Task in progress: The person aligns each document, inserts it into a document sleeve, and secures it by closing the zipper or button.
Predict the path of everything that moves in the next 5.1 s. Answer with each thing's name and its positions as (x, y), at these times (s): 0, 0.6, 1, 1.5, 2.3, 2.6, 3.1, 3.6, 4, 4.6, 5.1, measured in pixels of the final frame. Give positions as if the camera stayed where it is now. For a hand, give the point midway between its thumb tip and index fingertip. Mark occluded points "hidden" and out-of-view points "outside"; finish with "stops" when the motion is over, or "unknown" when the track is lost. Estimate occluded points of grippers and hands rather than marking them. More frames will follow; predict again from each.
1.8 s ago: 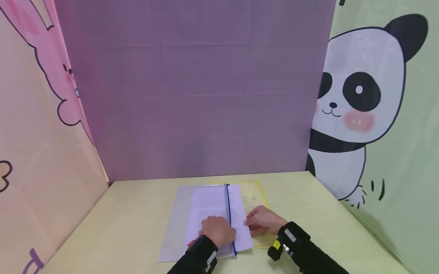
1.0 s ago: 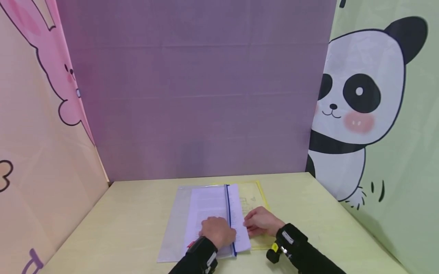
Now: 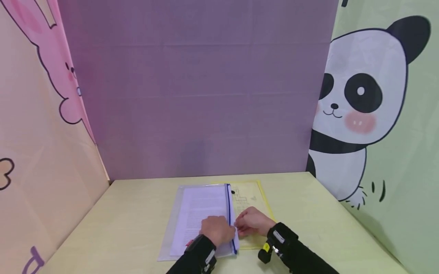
clear document sleeve with blue zipper: (200, 220) (199, 220) (200, 219) (201, 219) (209, 217) (215, 217) (217, 218) stops
white printed document: (206, 218) (200, 220) (199, 219) (200, 219) (208, 217) (214, 216) (216, 217) stops
left hand: (227, 230) (229, 228) (229, 225) (228, 230) (230, 237) (231, 241) (229, 243) (228, 243) (227, 242) (228, 233) (227, 234)
right hand: (236, 225) (230, 225) (230, 226) (236, 222) (256, 208) (259, 205) (262, 208) (272, 206) (272, 208) (271, 211) (268, 215)

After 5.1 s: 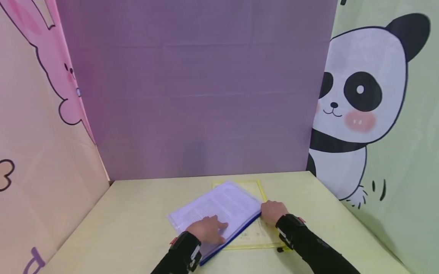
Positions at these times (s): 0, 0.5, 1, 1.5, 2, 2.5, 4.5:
right hand: (268, 214) (264, 217) (264, 217) (256, 222) (256, 223) (251, 227) (241, 238)

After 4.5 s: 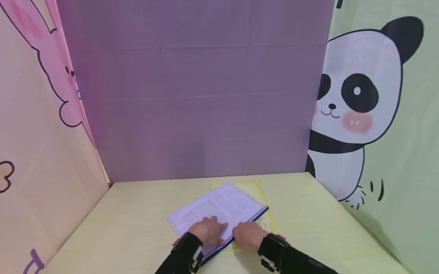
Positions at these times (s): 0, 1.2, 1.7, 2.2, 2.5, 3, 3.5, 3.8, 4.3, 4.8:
clear document sleeve with blue zipper: (219, 218) (219, 219) (219, 219) (219, 218) (218, 218) (219, 218) (218, 219) (216, 219) (208, 218) (204, 218)
white printed document: (217, 218) (217, 218) (218, 218) (217, 218) (217, 218) (217, 218) (217, 218) (214, 218) (207, 218) (203, 218)
right hand: (241, 240) (237, 243) (231, 246) (228, 249) (224, 250) (222, 252) (222, 253) (224, 251) (234, 243) (240, 234)

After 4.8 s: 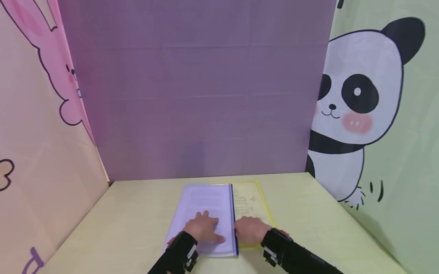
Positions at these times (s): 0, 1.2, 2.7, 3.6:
right hand: (239, 233) (240, 238) (244, 252) (242, 233)

